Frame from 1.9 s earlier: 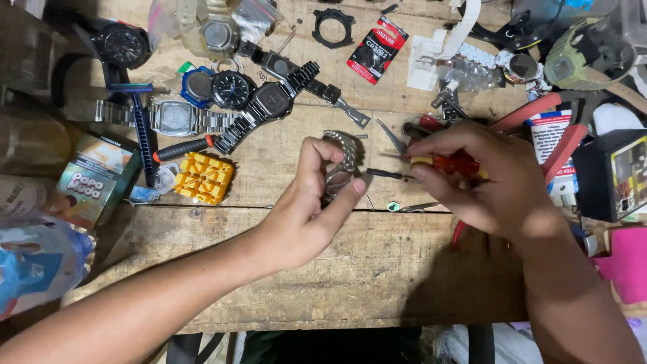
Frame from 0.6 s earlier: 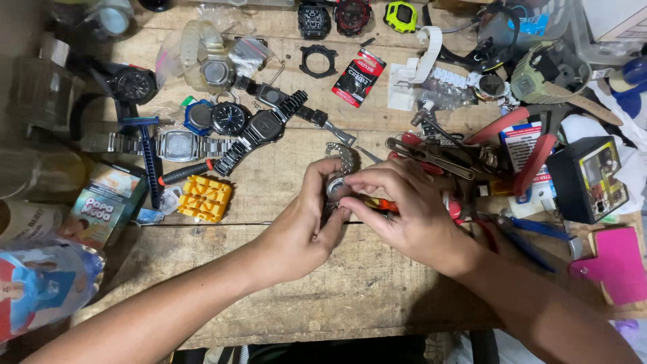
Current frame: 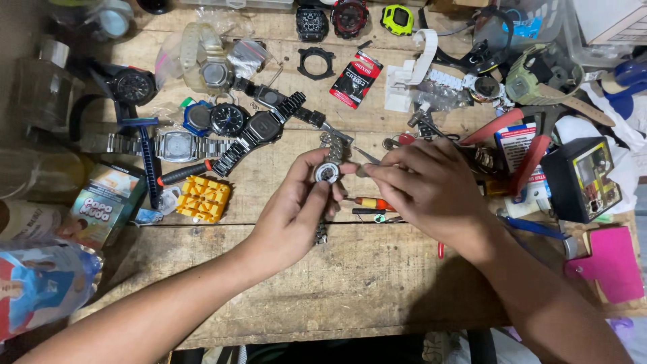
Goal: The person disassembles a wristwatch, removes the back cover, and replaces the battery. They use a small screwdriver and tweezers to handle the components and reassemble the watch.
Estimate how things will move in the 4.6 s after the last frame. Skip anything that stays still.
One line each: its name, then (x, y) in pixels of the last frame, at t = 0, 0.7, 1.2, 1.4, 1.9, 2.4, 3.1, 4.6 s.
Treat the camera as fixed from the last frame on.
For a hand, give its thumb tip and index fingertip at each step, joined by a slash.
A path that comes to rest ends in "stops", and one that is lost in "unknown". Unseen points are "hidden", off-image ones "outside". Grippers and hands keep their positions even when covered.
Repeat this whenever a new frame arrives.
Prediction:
silver metal-link wristwatch: (327, 174) (327, 173) (323, 171) (323, 171) (327, 175) (327, 175) (320, 171) (330, 196)
small red and yellow screwdriver: (371, 203) (372, 207) (385, 187) (391, 183) (374, 186) hidden hidden (378, 208)
white plastic spacer ring: (327, 173) (327, 173) (323, 170) (323, 170) (327, 174) (327, 174) (365, 170) hidden
watch movement with cream dial: (327, 174) (327, 173) (324, 171) (323, 170) (328, 175) (328, 175) (320, 170) (330, 200)
left hand: (326, 184)/(336, 156) (327, 180)/(335, 157) (324, 178)/(331, 158) (324, 175)/(329, 157) (329, 183)/(333, 160) (326, 183)/(331, 161) (319, 173)/(329, 152) (338, 210)/(323, 196)
right hand: (380, 172)/(371, 167) (368, 211)/(367, 199) (383, 193)/(376, 182) (389, 188)/(383, 178) (369, 190)/(367, 178) (366, 189)/(342, 180) (400, 187)/(375, 170) (348, 210)/(351, 199)

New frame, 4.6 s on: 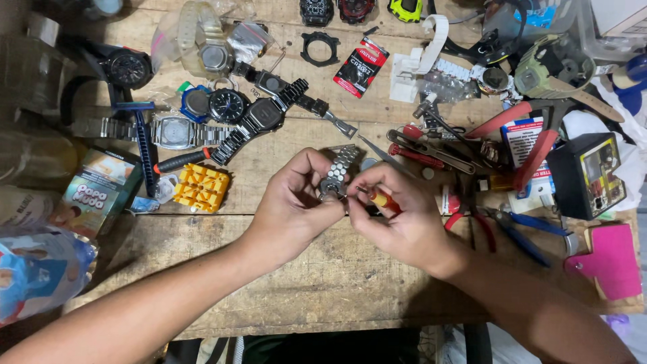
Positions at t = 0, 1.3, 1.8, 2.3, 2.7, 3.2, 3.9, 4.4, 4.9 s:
silver metal-link wristwatch: (333, 187) (343, 197) stops
watch movement with cream dial: (333, 191) (342, 202) (342, 202) (338, 195) stops
left hand: (341, 202)/(326, 187) (356, 217)/(335, 198) (351, 214)/(334, 192) (345, 208)/(332, 190) (344, 208)/(330, 192) (348, 209)/(333, 192) (348, 206)/(345, 187) stops
right hand: (351, 202)/(355, 190) (360, 211)/(365, 203) (362, 210)/(367, 205) (359, 202)/(363, 196) (357, 204)/(363, 194) (358, 206)/(362, 198) (355, 196)/(358, 198) stops

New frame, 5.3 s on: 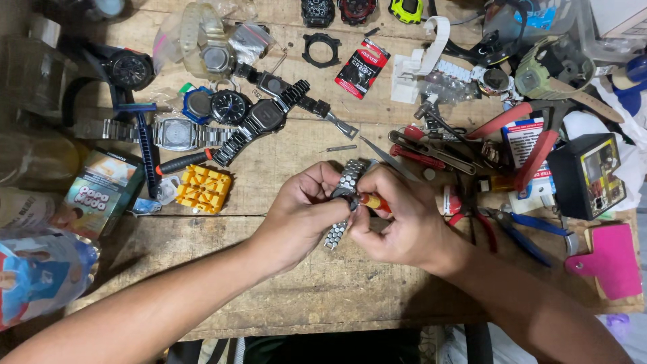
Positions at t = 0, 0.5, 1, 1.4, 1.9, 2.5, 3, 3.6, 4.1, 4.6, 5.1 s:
silver metal-link wristwatch: (345, 195) (341, 191) (349, 183) (352, 183) (352, 181) (344, 185) (341, 188) (342, 190) (344, 189) (345, 189) (342, 148)
small red and yellow screwdriver: (375, 202) (378, 197) (400, 181) (402, 178) (401, 181) (389, 189) (385, 193) (384, 194) (382, 195) (400, 187) (409, 159)
watch movement with cream dial: (345, 197) (340, 192) (349, 183) (352, 183) (352, 181) (344, 186) (340, 190) (341, 193) (343, 192) (344, 191) (337, 186)
left hand: (350, 209)/(348, 191) (356, 206)/(351, 188) (363, 196)/(360, 169) (359, 196)/(358, 174) (358, 191)/(361, 161) (349, 197)/(352, 171) (347, 202)/(351, 181) (345, 204)/(344, 183) (352, 206)/(350, 184) (352, 203)/(350, 179) (327, 176)/(338, 150)
right hand: (360, 201)/(362, 201) (362, 200)/(361, 198) (370, 190)/(369, 181) (374, 187)/(372, 179) (373, 192)/(374, 185) (360, 200)/(366, 188) (355, 197)/(363, 189) (352, 198)/(361, 193) (355, 200)/(363, 195) (379, 199)/(378, 193) (392, 165)/(398, 158)

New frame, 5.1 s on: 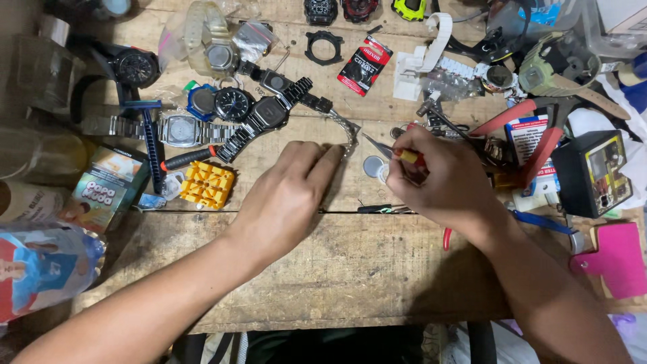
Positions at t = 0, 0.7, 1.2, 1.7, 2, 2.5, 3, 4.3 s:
silver metal-link wristwatch: (344, 147) (342, 165) (312, 137) (311, 142) stops
small red and yellow screwdriver: (410, 158) (406, 164) (400, 171) (406, 164) (421, 146) (417, 144) (419, 124) (424, 138)
watch movement with cream dial: (338, 184) (328, 176) (328, 176) (329, 174) (330, 173) (343, 169) (352, 173) (357, 172)
left hand: (328, 175)/(340, 148) (320, 187)/(334, 147) (299, 131)/(290, 106) (329, 165)/(315, 167) (344, 185)/(321, 165) (345, 181)/(348, 159) (356, 187)/(357, 166) (348, 182)/(358, 162)
right hand: (394, 164)/(400, 156) (392, 172)/(397, 162) (384, 178)/(386, 166) (390, 168)/(390, 159) (412, 153)/(411, 141) (407, 155)/(408, 133) (373, 173)/(381, 160) (371, 175)/(382, 169)

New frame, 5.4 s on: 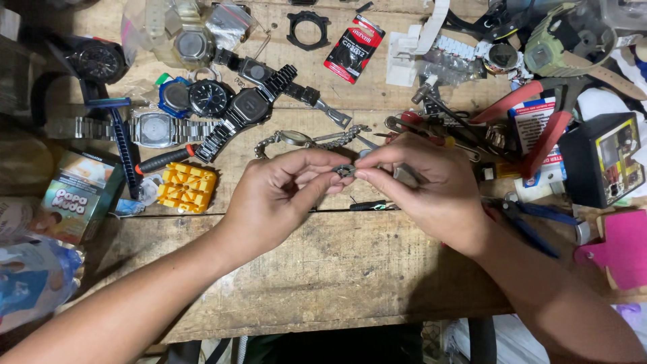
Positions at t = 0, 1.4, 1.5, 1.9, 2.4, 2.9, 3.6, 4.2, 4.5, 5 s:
left hand: (335, 181)/(347, 162) (334, 180)/(347, 164) (332, 174)/(344, 159) (336, 182)/(348, 164) (335, 182)/(349, 169) (335, 180)/(348, 168) (332, 176)/(345, 163) (336, 178)/(344, 168) (335, 177)/(345, 169) (339, 185)/(342, 140)

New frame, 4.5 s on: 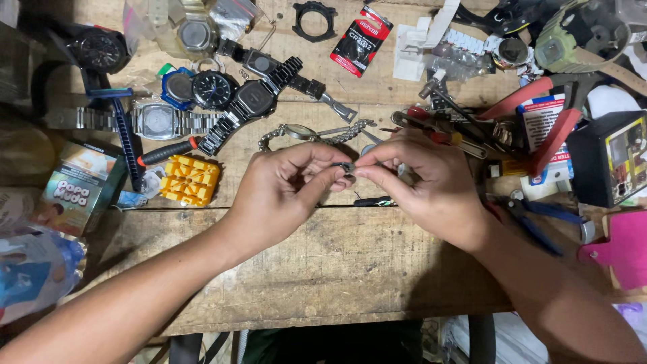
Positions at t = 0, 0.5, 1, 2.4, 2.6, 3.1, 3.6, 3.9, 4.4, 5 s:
left hand: (340, 172)/(351, 163) (345, 180)/(349, 135) (345, 183)/(350, 136) (347, 187)/(351, 161) stops
right hand: (357, 173)/(362, 164) (369, 162)/(378, 157) (366, 160)/(377, 160) (366, 166)/(371, 168) (364, 168)/(370, 165) (367, 170)/(374, 165) (366, 169)/(372, 164) (366, 173)/(371, 168) (366, 174)/(370, 166) (367, 176)/(377, 168)

